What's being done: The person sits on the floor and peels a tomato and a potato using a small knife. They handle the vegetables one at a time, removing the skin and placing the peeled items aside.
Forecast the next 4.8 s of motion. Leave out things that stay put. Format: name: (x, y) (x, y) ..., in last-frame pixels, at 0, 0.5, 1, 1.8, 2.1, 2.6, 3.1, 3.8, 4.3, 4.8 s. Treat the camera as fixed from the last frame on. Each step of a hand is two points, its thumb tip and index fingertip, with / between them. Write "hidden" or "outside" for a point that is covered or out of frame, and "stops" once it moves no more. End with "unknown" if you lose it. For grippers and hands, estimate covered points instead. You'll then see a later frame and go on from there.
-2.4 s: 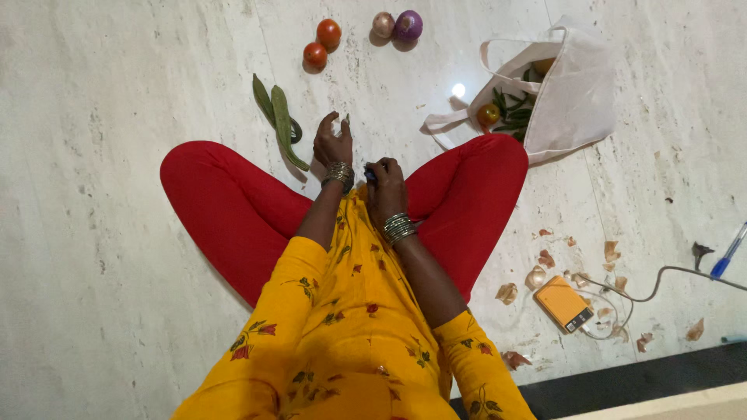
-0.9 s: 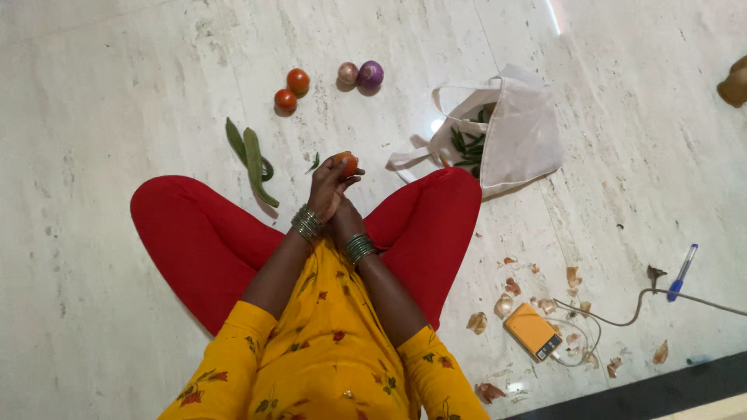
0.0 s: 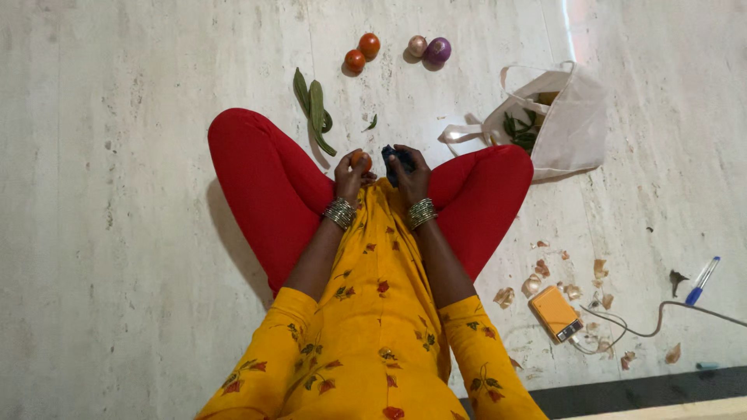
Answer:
small orange-red tomato: (361, 162) (376, 166) (369, 161) (371, 159) (377, 163) (381, 172) (368, 162) (377, 175) (372, 168) (376, 175)
left hand: (363, 155)/(363, 151) (370, 160)/(378, 159) (369, 159)/(369, 155) (376, 160)/(375, 154) (381, 164)/(380, 157) (388, 180)/(383, 164) (375, 166)/(365, 155) (386, 181)/(374, 157) (382, 175)/(368, 160) (383, 181)/(380, 171)

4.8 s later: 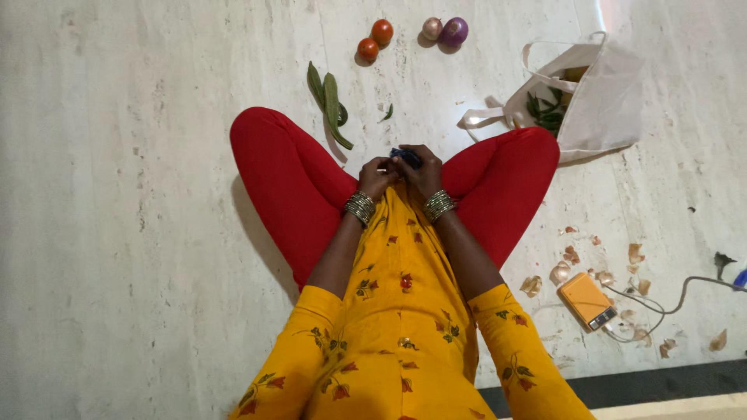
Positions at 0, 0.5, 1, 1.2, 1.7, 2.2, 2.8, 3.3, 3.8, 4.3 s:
small orange-red tomato: (390, 167) (393, 169) (387, 158) (385, 156) (385, 162) (390, 162) (382, 158) (391, 165) (382, 151) (392, 159)
left hand: (397, 172)/(394, 161) (401, 177)/(395, 164) (394, 158)/(394, 159) (393, 160)/(391, 154) (390, 170)/(385, 151) (398, 172)/(390, 154) (395, 164)/(383, 153) (400, 176)/(391, 156) (393, 156)/(383, 145) (398, 167)/(393, 150)
right hand: (397, 158)/(403, 147) (399, 155)/(402, 152) (402, 153)/(405, 146) (401, 151)/(403, 144) (391, 161)/(393, 149) (405, 151)/(403, 152) (394, 157)/(400, 149) (403, 147)/(406, 156) stops

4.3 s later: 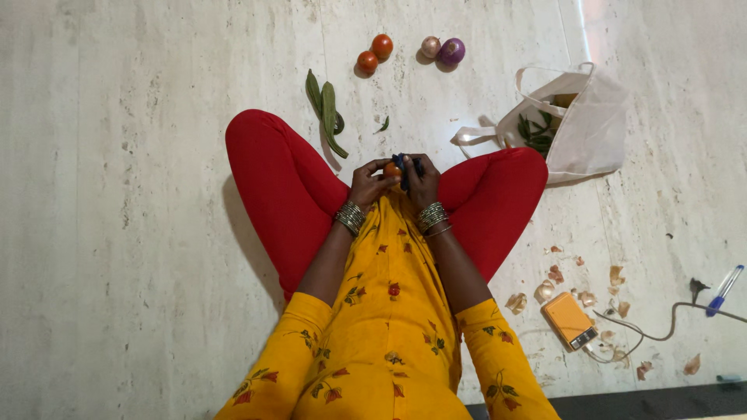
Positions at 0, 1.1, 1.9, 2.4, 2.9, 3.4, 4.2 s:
small orange-red tomato: (392, 171) (383, 165) (375, 162) (381, 162) (391, 171) (376, 165) (392, 170)
left hand: (398, 179)/(394, 163) (392, 168)/(380, 163) (381, 163)/(372, 159) (390, 168)/(378, 158) (394, 181)/(389, 164) (384, 170)/(373, 158) (395, 179)/(387, 157)
right hand: (407, 158)/(406, 161) (398, 162)/(401, 159) (387, 171)/(390, 162) (395, 167)/(396, 157) (404, 159)/(401, 161) (391, 167)/(394, 163) (406, 156)/(403, 159)

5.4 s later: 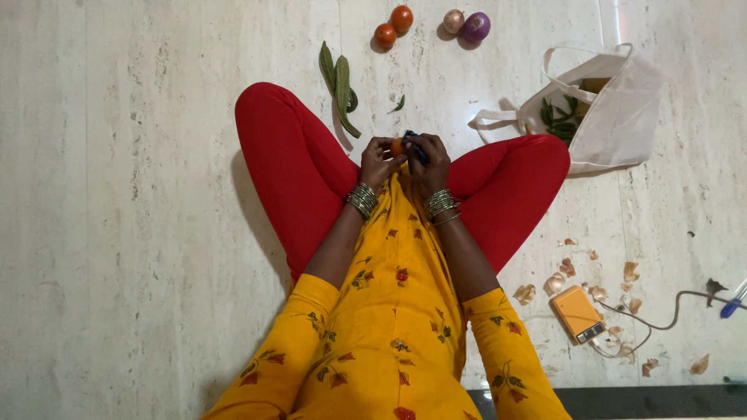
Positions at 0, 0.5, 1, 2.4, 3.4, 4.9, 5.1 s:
left hand: (405, 155)/(395, 141) (410, 161)/(405, 137) (400, 148)/(389, 131) (406, 152)/(403, 135) (393, 143)/(397, 135) (408, 165)/(405, 142) (410, 165)/(405, 143)
right hand: (409, 145)/(412, 137) (423, 137)/(417, 143) (409, 147)/(409, 151) (421, 138)/(418, 142) (410, 145)/(411, 142) (414, 144)/(415, 139) (416, 139)/(419, 135)

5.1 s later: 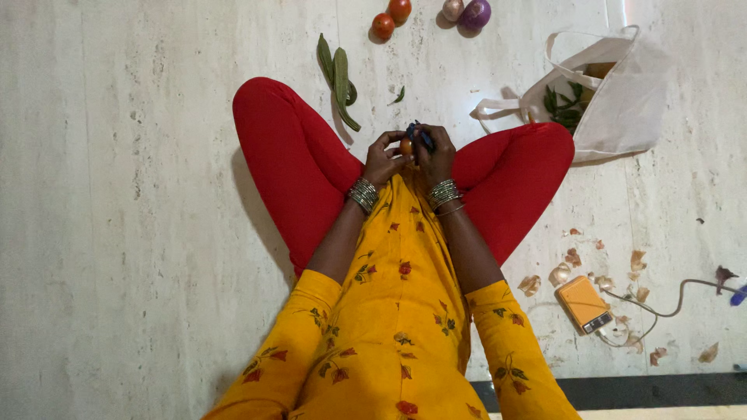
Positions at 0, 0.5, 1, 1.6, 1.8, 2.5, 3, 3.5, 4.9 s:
small orange-red tomato: (406, 146) (391, 129) (390, 128) (407, 147) (395, 147) (388, 136) (397, 87) (415, 63) (409, 50)
small dark blue knife: (421, 138) (413, 140) (412, 142) (423, 141) (419, 140) (407, 152) (416, 142) (405, 157) hidden
left hand: (412, 157)/(406, 135) (396, 139)/(381, 123) (395, 134)/(388, 117) (408, 155)/(409, 130) (408, 150)/(407, 130) (387, 128)/(385, 125) (409, 88)/(396, 76) (422, 76)/(417, 53) (503, 95)/(511, 80)
right hand: (417, 130)/(420, 127) (407, 136)/(410, 134) (403, 140)/(406, 137) (420, 132)/(421, 131) (412, 139)/(416, 134) (396, 151)/(397, 145) (411, 138)/(413, 135) (397, 159)/(403, 153) (397, 177)/(398, 168)

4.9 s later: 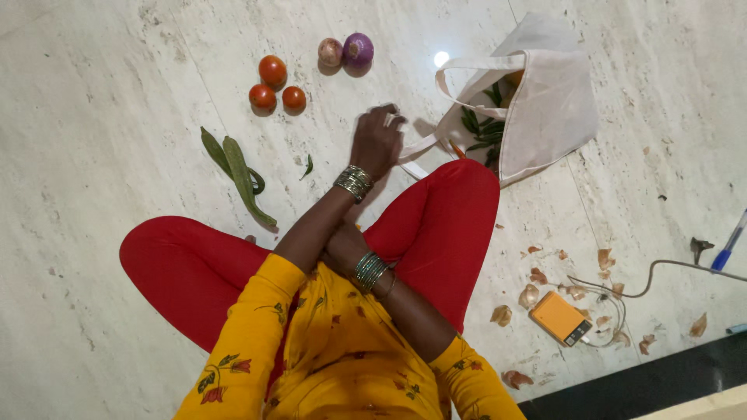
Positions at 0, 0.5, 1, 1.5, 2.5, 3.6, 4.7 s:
yellow-orange tomato: (515, 77) (490, 97) (465, 118) (439, 139) (307, 209) (304, 220) (313, 211)
small dark blue knife: hidden (315, 244) (311, 246) (318, 229) (315, 221) (309, 212) (312, 212)
left hand: (399, 135)/(402, 119) (506, 119)/(512, 101) (518, 113)/(528, 89) (438, 158)/(434, 128) (310, 208)/(300, 198) (306, 219)/(304, 204) (321, 215)/(313, 196)
right hand: (314, 255)/(314, 241) (314, 255)/(317, 237) (314, 260)/(317, 239) (319, 241)/(324, 228) (310, 225)/(317, 209) (308, 215)/(309, 206) (326, 215)/(317, 205)

